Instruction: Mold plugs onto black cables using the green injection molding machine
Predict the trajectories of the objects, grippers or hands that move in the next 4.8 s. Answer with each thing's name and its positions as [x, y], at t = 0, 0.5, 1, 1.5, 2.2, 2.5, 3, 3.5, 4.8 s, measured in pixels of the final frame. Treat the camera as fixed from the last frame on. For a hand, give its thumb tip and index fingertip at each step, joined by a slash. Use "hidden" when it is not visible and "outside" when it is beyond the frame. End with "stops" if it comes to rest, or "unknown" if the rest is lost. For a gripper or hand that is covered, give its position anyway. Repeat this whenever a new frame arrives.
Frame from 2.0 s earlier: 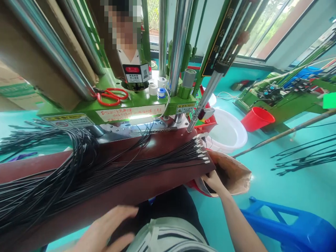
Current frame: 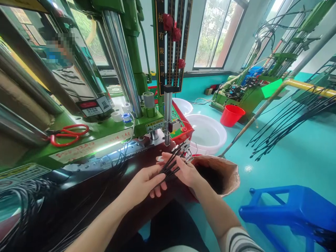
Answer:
metal cable jig bar: [140, 151] [140, 151] [140, 151] [140, 151] [140, 151] [140, 151] [141, 156] [155, 165] [152, 163]
bunch of black cables: [165, 170] [168, 173] [170, 170] [168, 177] [162, 193] [151, 209] [121, 231] [144, 224] [148, 221]
left hand: [167, 175]/[164, 182] [166, 173]/[167, 181] [167, 174]/[168, 175] [167, 180]/[164, 181] [168, 181]/[172, 188] [151, 175]/[155, 183] [126, 188]/[129, 194] [157, 184]/[154, 190] [158, 181]/[155, 188]
right hand: [178, 156]/[163, 155] [181, 155]/[170, 155] [184, 154]/[177, 153] [185, 157]/[177, 153] [153, 168]/[140, 168] [133, 181]/[124, 181] [150, 157]/[146, 156] [164, 174]/[159, 170] [164, 176]/[160, 171]

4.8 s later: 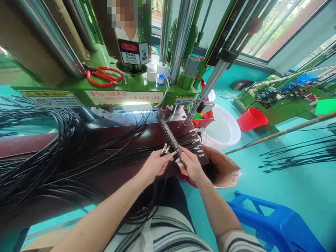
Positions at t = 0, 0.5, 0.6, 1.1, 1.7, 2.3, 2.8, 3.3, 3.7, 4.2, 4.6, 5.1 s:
metal cable jig bar: [170, 137] [170, 137] [174, 139] [167, 139] [170, 139] [165, 142] [166, 142] [161, 144] [163, 143] [161, 144] [157, 146] [160, 143]
bunch of black cables: [159, 183] [156, 186] [155, 186] [157, 185] [155, 185] [154, 186] [155, 187] [151, 187] [152, 186] [153, 184] [151, 187] [162, 181]
left hand: [175, 154]/[170, 159] [168, 148]/[168, 153] [161, 143]/[163, 148] [171, 151]/[164, 155] [159, 141]/[157, 147] [164, 145]/[160, 153] [159, 143]/[155, 149] [157, 144]/[152, 151] [149, 141]/[149, 148] [149, 140]/[151, 149] [148, 142]/[147, 149] [150, 155]/[148, 157]
right hand: [181, 152]/[176, 146] [180, 152]/[175, 145] [182, 151]/[177, 144] [179, 153]/[174, 145] [181, 152]/[177, 145] [176, 156]/[172, 147] [178, 155]/[173, 147] [174, 159]/[169, 149] [177, 157]/[172, 149] [176, 158]/[170, 149] [173, 162]/[167, 151] [179, 147]/[174, 143]

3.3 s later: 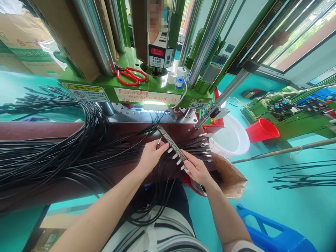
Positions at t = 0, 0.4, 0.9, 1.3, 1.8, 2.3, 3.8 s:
metal cable jig bar: [173, 145] [175, 144] [172, 145] [169, 146] [172, 144] [160, 136] [162, 135]
bunch of black cables: [164, 185] [166, 183] [166, 183] [163, 185] [171, 178] [166, 168] [166, 159]
left hand: [169, 144]/[164, 150] [163, 140]/[161, 147] [162, 140]/[163, 148] [161, 141]/[160, 147] [162, 154]/[159, 156] [136, 127]/[136, 127] [145, 123]/[146, 126]
right hand: [184, 161]/[180, 151] [188, 159]/[182, 150] [187, 160]/[181, 151] [183, 163]/[177, 152] [190, 150]/[184, 145] [175, 137]/[173, 136] [175, 129]/[174, 132]

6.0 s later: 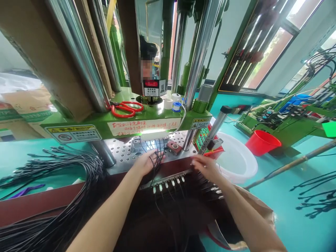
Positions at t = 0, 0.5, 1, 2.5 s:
bunch of black cables: [173, 209] [173, 209] [173, 209] [175, 218]
bunch of black cables: [156, 161] [155, 161] [162, 163] [84, 186]
left hand: [157, 150]/[159, 150] [158, 146]/[159, 146] [161, 148]/[167, 150] [59, 170]/[58, 173]

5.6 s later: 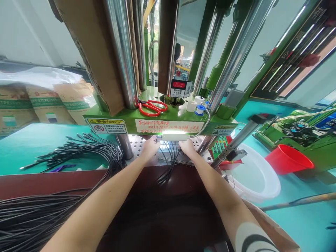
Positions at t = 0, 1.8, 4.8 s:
left hand: [158, 143]/[158, 141] [168, 140]/[169, 141] outside/[88, 248]
right hand: [181, 141]/[179, 144] [171, 138]/[167, 139] [227, 235]/[221, 219]

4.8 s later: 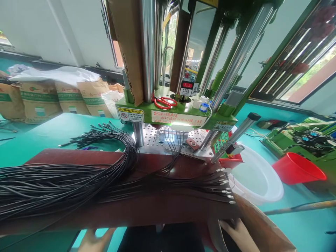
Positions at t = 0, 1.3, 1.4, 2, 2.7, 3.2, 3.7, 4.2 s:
bunch of black cables: [194, 183] [194, 183] [194, 183] [194, 183] [194, 183] [199, 175] [204, 188] [205, 188]
left hand: [113, 217]/[106, 212] [114, 222]/[107, 216] [115, 221]/[107, 215] [113, 220]/[106, 218] [181, 191]/[180, 179] [183, 176]/[180, 175] [183, 187]/[183, 183] [183, 187]/[182, 189]
right hand: [222, 220]/[218, 208] [217, 210]/[221, 197] [217, 211]/[222, 198] [220, 214]/[223, 201] [232, 212]/[231, 198] [248, 213]/[244, 203] [225, 179]/[217, 173] [223, 180]/[215, 175]

